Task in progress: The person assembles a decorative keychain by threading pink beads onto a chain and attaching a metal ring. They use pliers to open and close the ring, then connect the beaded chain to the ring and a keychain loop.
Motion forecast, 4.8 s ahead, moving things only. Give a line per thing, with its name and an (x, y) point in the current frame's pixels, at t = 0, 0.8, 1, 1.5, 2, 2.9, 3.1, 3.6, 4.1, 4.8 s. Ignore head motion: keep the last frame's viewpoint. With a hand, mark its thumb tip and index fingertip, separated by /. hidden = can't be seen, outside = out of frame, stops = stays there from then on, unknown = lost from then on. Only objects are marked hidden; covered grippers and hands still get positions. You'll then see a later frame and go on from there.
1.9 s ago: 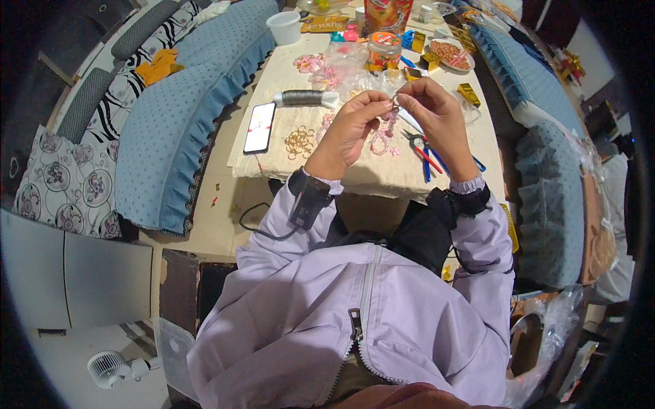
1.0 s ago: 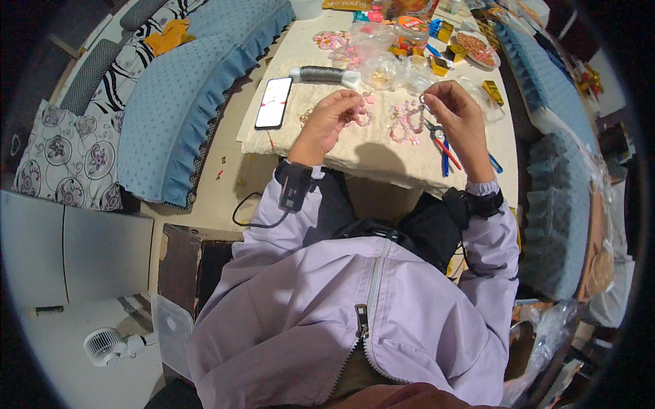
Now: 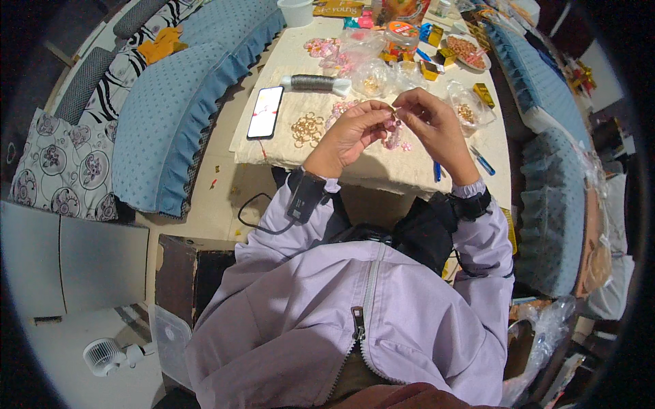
pink beaded keychain loop with metal ring: (396, 127) (401, 126) (406, 136) (406, 139) (409, 144) (409, 140) (403, 128) (399, 120) (425, 137) (412, 132)
small pink charm: (390, 123) (397, 119) (399, 121) (402, 107) (402, 113) (403, 123) (403, 117) hidden hidden hidden
left hand: (385, 112)/(388, 109) (392, 109)/(395, 106) (394, 110)/(396, 107) (401, 110)/(397, 102) (405, 119)/(402, 114) (402, 107)/(401, 104) (399, 102)/(400, 99) (379, 98)/(381, 94) (359, 119)/(361, 117) (379, 127)/(378, 127)
right hand: (400, 114)/(400, 107) (405, 113)/(408, 107) (407, 113)/(410, 108) (410, 113)/(413, 111) (413, 117)/(415, 119) (411, 112)/(407, 114) (410, 106)/(408, 107) (413, 100)/(409, 102) (440, 120)/(437, 117) (412, 120)/(412, 117)

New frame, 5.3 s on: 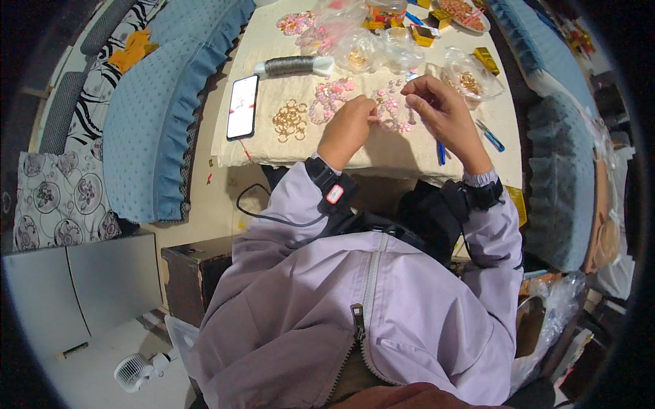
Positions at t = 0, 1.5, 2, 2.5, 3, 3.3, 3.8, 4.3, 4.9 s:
pink beaded keychain loop with metal ring: (411, 113) (412, 111) (418, 120) (409, 95) (416, 104) (422, 101) (422, 97) (423, 92) (422, 91)
small pink charm: hidden (392, 93) (394, 96) (397, 99) (407, 99) (410, 96) (413, 92) (413, 87) (414, 87)
left hand: (373, 118)/(370, 115) (380, 84)/(386, 81) (404, 101)/(404, 96) (397, 82)/(397, 80) (408, 83)/(407, 80) (411, 78)/(412, 75) (412, 72)/(415, 71) stops
right hand: (410, 99)/(409, 94) (408, 86)/(407, 92) (408, 92)/(412, 91) (412, 90)/(417, 87) (422, 83)/(426, 82) (426, 78)/(431, 79) (429, 79)/(430, 78) (432, 79)/(431, 78) (434, 81)/(431, 76)

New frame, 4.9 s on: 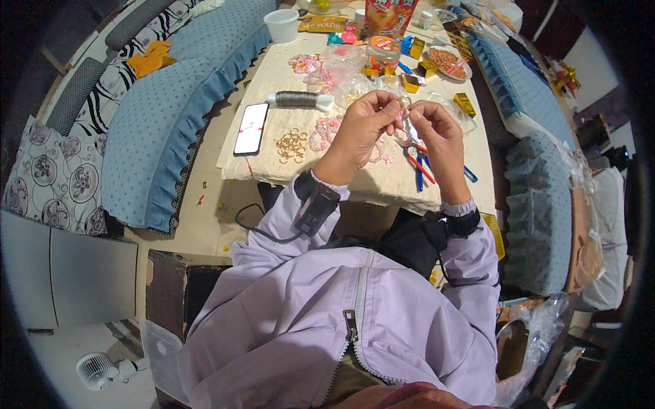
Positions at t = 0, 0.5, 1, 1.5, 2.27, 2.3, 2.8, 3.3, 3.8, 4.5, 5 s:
pink beaded keychain loop with metal ring: (404, 122) (400, 120) (400, 131) (399, 133) (401, 131) (401, 131) (401, 131) (394, 131) (394, 132) (394, 140) (394, 142)
left hand: (397, 103)/(400, 104) (392, 103)/(394, 102) (397, 111)/(400, 112) (398, 110)/(400, 110) (401, 118)/(401, 119) (402, 119)/(401, 120) (404, 126)/(401, 123) (393, 117)/(392, 119) (391, 119)/(390, 121) (396, 125)/(395, 125) (396, 131)/(395, 130)
right hand: (414, 114)/(412, 111) (420, 114)/(416, 111) (416, 119)/(408, 115) (412, 120)/(408, 115) (410, 124)/(408, 119) (410, 124)/(409, 120) (411, 122)/(412, 121) (406, 120)/(406, 118) (401, 123)/(403, 123) stops

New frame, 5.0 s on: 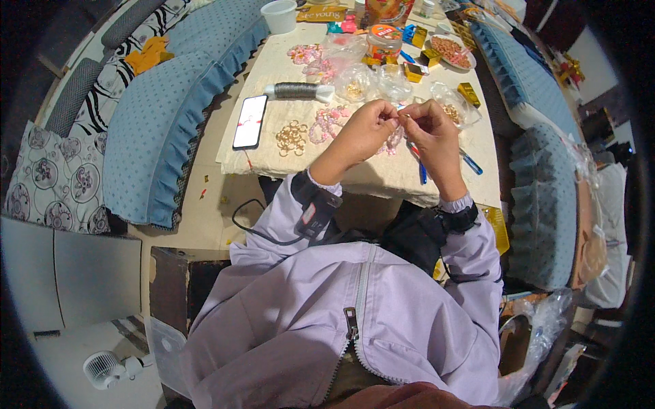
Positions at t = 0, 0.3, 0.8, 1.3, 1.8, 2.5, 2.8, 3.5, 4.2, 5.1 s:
pink beaded keychain loop with metal ring: (396, 134) (396, 134) (397, 132) (397, 134) (397, 130) (398, 127) (397, 127) (392, 122) (386, 104) (397, 94)
left hand: (398, 122)/(397, 121) (393, 121)/(390, 117) (395, 116)/(394, 116) (395, 118)/(393, 120) (396, 117)/(399, 118) (394, 118)/(391, 117) (395, 117)/(392, 117) (391, 108)/(390, 108) (385, 103)/(382, 103) (398, 98)/(395, 96)
right hand: (404, 116)/(409, 117) (401, 119)/(409, 120) (400, 115)/(409, 118) (400, 118)/(404, 117) (399, 116)/(405, 112) (402, 112)/(403, 115) (405, 111)/(404, 115) (403, 104)/(407, 110) (391, 98)/(394, 101) (403, 92)/(411, 92)

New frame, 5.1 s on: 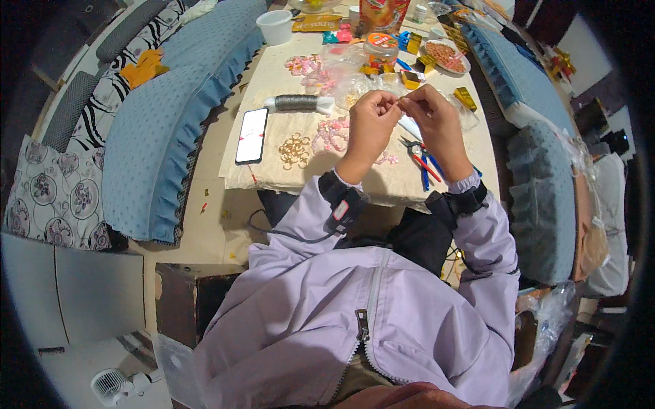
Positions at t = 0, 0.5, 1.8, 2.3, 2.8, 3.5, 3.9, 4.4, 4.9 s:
pink beaded keychain loop with metal ring: (398, 104) (406, 109) (406, 123) (403, 126) (400, 129) (398, 131) stops
left hand: (400, 108)/(396, 106) (401, 106)/(399, 104) (385, 113)/(388, 104) (385, 107)/(385, 104) (379, 102)/(382, 104) (393, 115)/(392, 114) (394, 115)/(392, 113) (391, 114)/(388, 113) (383, 106)/(386, 105)
right hand: (405, 103)/(412, 102) (412, 96)/(414, 100) (408, 105)/(414, 105) (405, 107)/(410, 106) (405, 107)/(408, 107) (400, 110)/(408, 110) (403, 109)/(407, 109) (398, 113)/(398, 112) (400, 114)/(400, 113)

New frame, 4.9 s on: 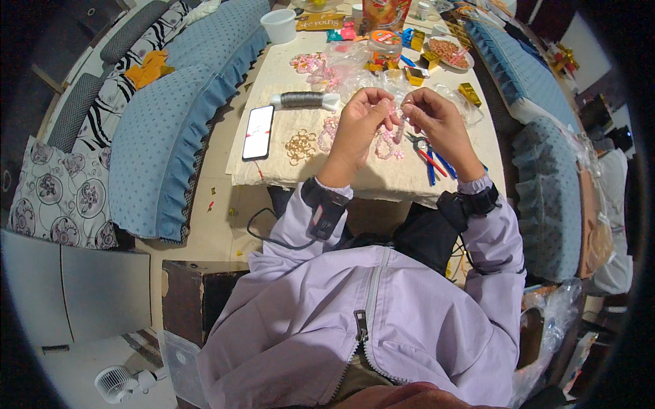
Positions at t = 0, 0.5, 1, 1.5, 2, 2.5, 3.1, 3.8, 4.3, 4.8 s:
small pink charm: (393, 111) (391, 111) (397, 111) (390, 109) (387, 115) (377, 118) hidden hidden (392, 121) (394, 123)
left hand: (388, 100)/(390, 99) (383, 98)/(387, 101) (387, 109)/(397, 104) (392, 115)/(382, 99) (391, 118)/(393, 108) (382, 116)/(383, 114) (379, 115)/(383, 116) (383, 111)/(387, 114) (386, 113)/(394, 115) (386, 113)/(386, 126)
right hand: (405, 108)/(405, 107) (402, 111)/(403, 113) (407, 109)/(407, 109) (405, 110)/(406, 110) (405, 110)/(407, 112) (403, 114)/(406, 114) (402, 116)/(403, 113) stops

